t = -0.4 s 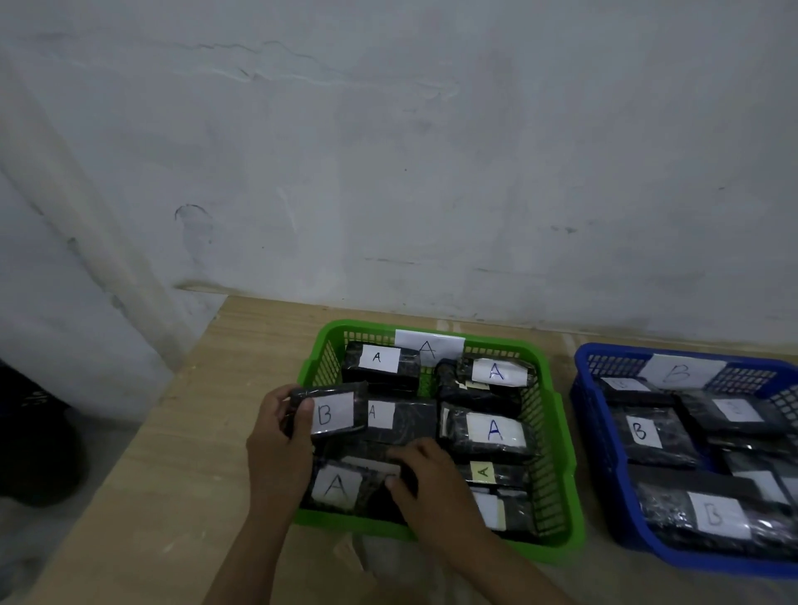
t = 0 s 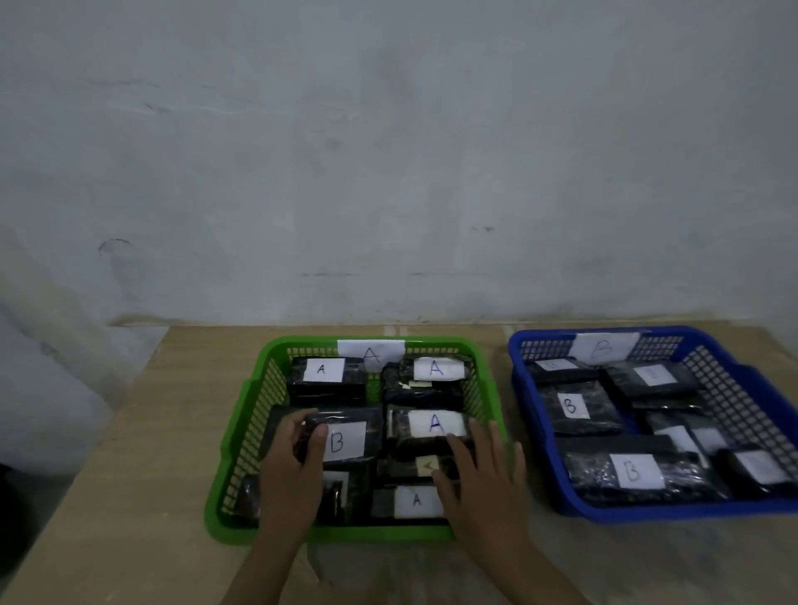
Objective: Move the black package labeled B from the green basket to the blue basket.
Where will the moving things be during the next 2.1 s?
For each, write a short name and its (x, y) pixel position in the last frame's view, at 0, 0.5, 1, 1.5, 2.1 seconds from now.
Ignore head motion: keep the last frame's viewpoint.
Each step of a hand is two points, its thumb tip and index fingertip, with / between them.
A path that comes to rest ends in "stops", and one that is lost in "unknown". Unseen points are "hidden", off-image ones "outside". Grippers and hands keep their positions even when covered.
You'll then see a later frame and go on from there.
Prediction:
black package labeled B: (340, 439) (503, 427) (648, 447) (670, 400) (668, 368)
left hand: (322, 424)/(322, 412) (480, 403)/(471, 384) (619, 430)/(630, 418) (646, 391)/(640, 367) (642, 360)/(642, 350)
right hand: (452, 473)/(445, 420) (584, 416)/(574, 391) (671, 427)/(664, 407) (688, 390)/(686, 371) (750, 383)/(753, 363)

